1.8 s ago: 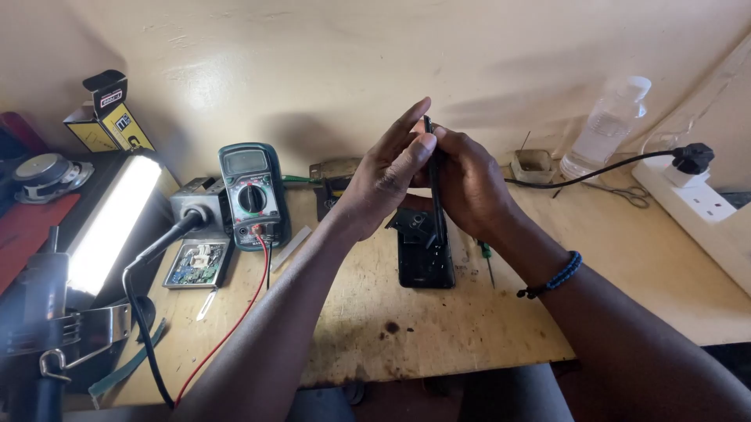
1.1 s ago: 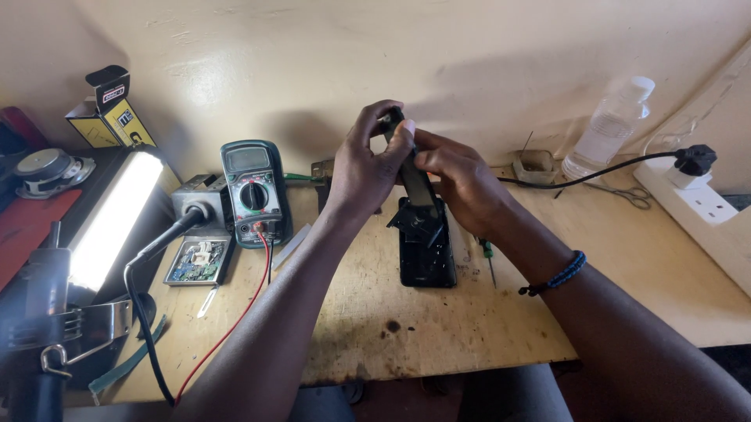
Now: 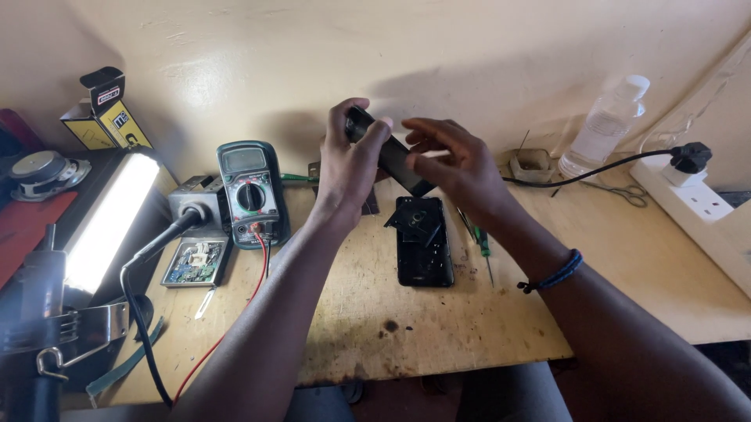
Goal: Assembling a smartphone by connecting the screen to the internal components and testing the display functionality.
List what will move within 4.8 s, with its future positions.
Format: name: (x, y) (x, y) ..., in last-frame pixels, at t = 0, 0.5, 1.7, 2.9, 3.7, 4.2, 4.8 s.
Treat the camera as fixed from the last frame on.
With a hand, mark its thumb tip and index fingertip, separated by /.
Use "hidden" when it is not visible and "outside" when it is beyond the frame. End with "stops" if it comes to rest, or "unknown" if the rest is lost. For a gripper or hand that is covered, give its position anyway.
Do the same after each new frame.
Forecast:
black smartphone: (392, 154) (413, 160) (406, 157) (383, 163) (378, 167) (378, 174) (381, 181)
left hand: (386, 121)/(365, 104) (384, 121)/(387, 120) (378, 115)/(388, 114) (362, 116)/(378, 127) (357, 118)/(374, 129) (354, 113)/(368, 132) (348, 117)/(369, 138)
right hand: (406, 162)/(408, 122) (429, 148)/(417, 121) (390, 187)/(418, 138) (371, 190)/(414, 146) (370, 186)/(401, 140) (395, 177)/(423, 159) (383, 194)/(397, 166)

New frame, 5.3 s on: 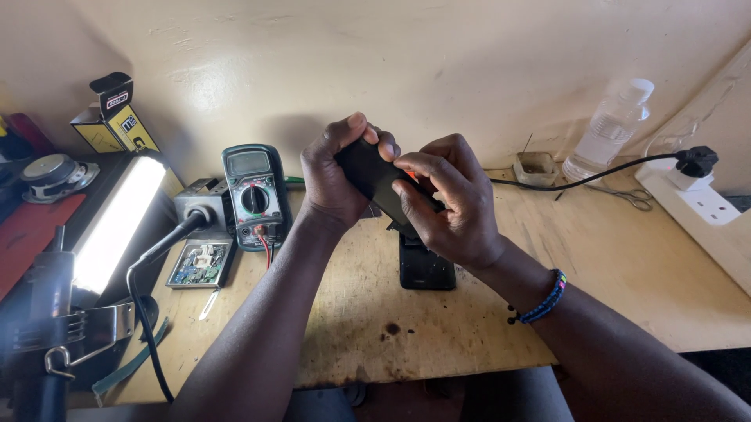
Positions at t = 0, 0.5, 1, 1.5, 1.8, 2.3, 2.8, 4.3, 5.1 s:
black smartphone: (383, 183) (381, 183) (384, 184) (388, 184) (385, 178) (399, 169) (405, 163) (404, 163) (395, 167)
left hand: (361, 119)/(375, 137) (366, 120)/(382, 135) (367, 119)/(381, 135) (369, 120)/(382, 135) (367, 114)/(382, 126) (405, 125)/(384, 100) (417, 133)/(400, 123) (403, 134)/(387, 116) (401, 133)/(389, 120)
right hand: (398, 177)/(396, 158) (398, 176)/(396, 161) (397, 172)/(397, 159) (399, 173)/(402, 158) (394, 177)/(395, 170) (407, 166)/(413, 159) (410, 161)/(412, 158) (448, 182)/(449, 182) (409, 159)/(400, 148)

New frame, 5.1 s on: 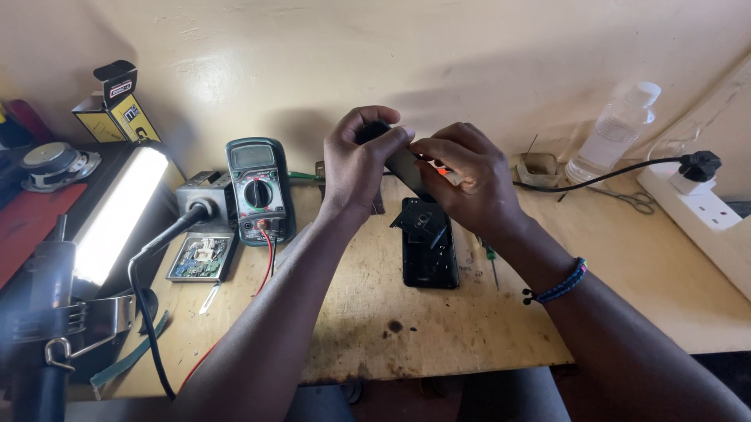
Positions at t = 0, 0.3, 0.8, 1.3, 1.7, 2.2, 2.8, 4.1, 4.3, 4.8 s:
black smartphone: (404, 163) (406, 164) (411, 173) (416, 179) (392, 149) (379, 138) (373, 123) (376, 127) (377, 153) (379, 167)
small black plastic inner cover: (418, 220) (418, 220) (418, 220) (418, 220) (418, 220) (405, 223) (361, 253) (354, 260) stops
flat black phone battery: (434, 237) (434, 237) (434, 237) (434, 237) (434, 237) (434, 237) (434, 237) (419, 189) (425, 170) (403, 159)
left hand: (411, 129)/(398, 116) (413, 130)/(402, 119) (402, 133)/(395, 133) (408, 137)/(397, 144) (379, 110)/(363, 104) (378, 106)/(339, 90) (355, 91)/(314, 83) (356, 90)/(349, 74) (365, 114)/(368, 76) (364, 130)/(378, 93)
right hand: (418, 156)/(410, 144) (420, 153)/(409, 144) (417, 151)/(403, 135) (422, 149)/(410, 132) (442, 144)/(430, 142) (407, 243)/(408, 207) (371, 256)/(370, 219) (413, 185)/(413, 191) (436, 150)/(433, 152) (428, 157)/(410, 144)

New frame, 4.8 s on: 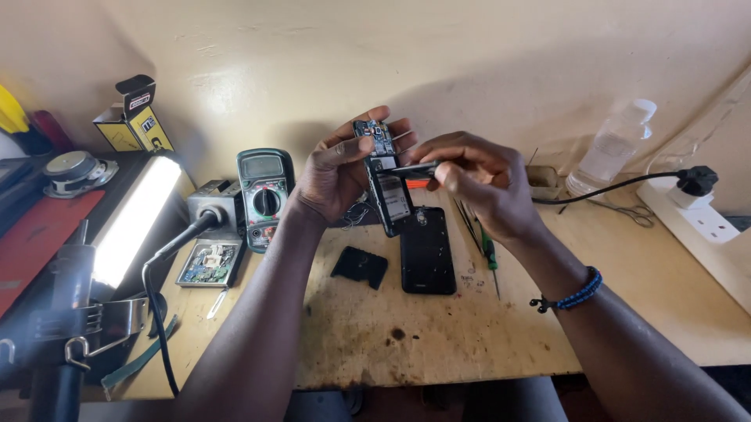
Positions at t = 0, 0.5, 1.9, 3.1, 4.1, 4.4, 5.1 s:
black smartphone: (385, 178) (378, 179) (388, 187) (414, 180) (434, 186) (441, 192) (444, 207)
flat black phone battery: (408, 171) (384, 193) (393, 200) hidden hidden hidden hidden
left hand: (372, 143)/(385, 108) (360, 144)/(377, 97) (378, 154)/(386, 120) (416, 149)/(399, 119) (434, 151)/(405, 135) (437, 156)/(405, 146) (445, 167)/(432, 183)
right hand: (433, 169)/(416, 157) (393, 236)/(381, 195) (405, 233)/(390, 191) (419, 176)/(415, 170) (433, 168)/(426, 165) (434, 174)/(426, 175) (430, 175)/(433, 186)

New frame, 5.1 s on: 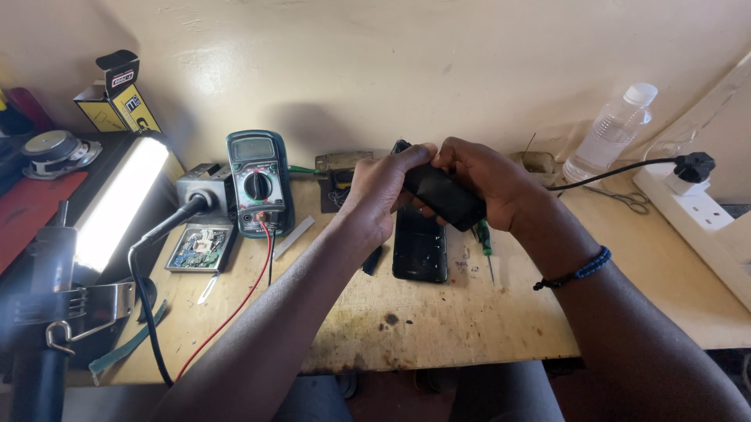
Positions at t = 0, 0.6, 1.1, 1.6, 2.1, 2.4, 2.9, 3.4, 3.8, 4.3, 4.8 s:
black smartphone: (439, 190) (442, 191) (443, 192) (443, 191) (441, 190) (442, 189) (438, 187) (435, 182) (426, 164) (430, 166) (425, 154)
left hand: (440, 148)/(426, 165) (442, 148)/(427, 166) (442, 150)/(426, 167) (438, 151)/(425, 167) (438, 146)/(422, 161) (432, 142)/(417, 159) (434, 128)/(416, 155) (423, 130)/(419, 145) (404, 117)/(406, 136) (419, 123)/(423, 133) (382, 105)/(413, 125)
right hand: (425, 157)/(427, 168) (431, 159)/(438, 169) (429, 161)/(438, 169) (429, 161)/(436, 168) (429, 161)/(436, 169) (423, 160)/(427, 171) (429, 161)/(429, 170) (426, 153)/(420, 171) (436, 122)/(428, 150) (446, 110)/(438, 150) (460, 93)/(443, 137)

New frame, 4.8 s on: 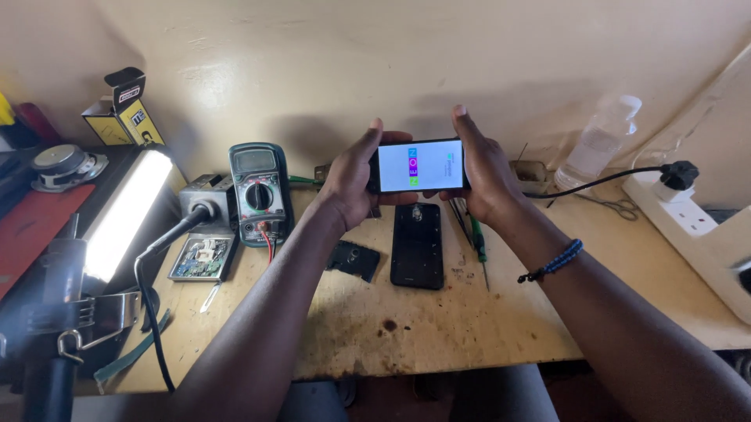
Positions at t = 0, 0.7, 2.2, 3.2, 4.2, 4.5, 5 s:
black smartphone: (420, 165) (419, 172) (419, 172) (413, 169) (414, 170) (420, 180) (422, 183)
left hand: (378, 120)/(409, 137) (376, 123)/(408, 144) (350, 112)/(409, 141) (337, 118)/(379, 138) (393, 137)/(389, 134) (400, 138)/(400, 135) (402, 139)/(406, 133)
right hand: (453, 108)/(438, 149) (465, 119)/(441, 154) (463, 120)/(442, 155) (451, 132)/(436, 161) (436, 134)/(395, 175) (451, 125)/(389, 168) (458, 127)/(389, 163)

